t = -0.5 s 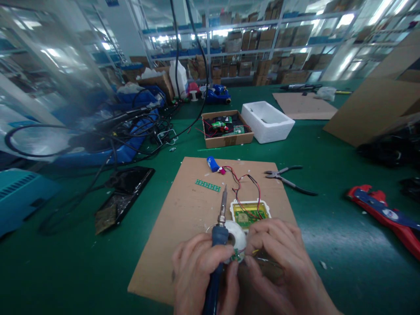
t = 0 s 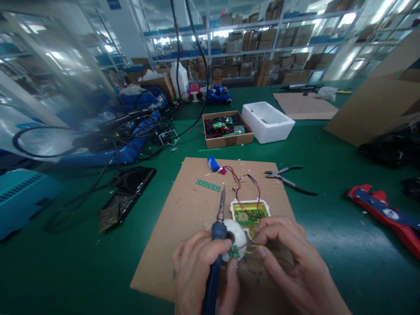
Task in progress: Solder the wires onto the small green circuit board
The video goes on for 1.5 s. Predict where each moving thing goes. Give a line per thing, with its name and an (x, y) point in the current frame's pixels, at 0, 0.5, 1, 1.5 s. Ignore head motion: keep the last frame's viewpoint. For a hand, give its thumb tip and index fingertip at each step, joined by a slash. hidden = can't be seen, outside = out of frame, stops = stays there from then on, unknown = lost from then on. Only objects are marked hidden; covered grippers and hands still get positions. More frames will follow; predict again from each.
soldering iron with blue handle: (218, 238) (218, 241) (218, 241) (208, 249)
thin yellow and white wires: (255, 247) (262, 257) (258, 257) (256, 255)
left hand: (223, 256)/(230, 248) (225, 255)/(230, 248) (225, 254)/(230, 247) (207, 273)/(210, 248)
right hand: (264, 247)/(260, 248) (254, 252)/(250, 257) (250, 253)/(251, 261) (250, 252)/(250, 260)

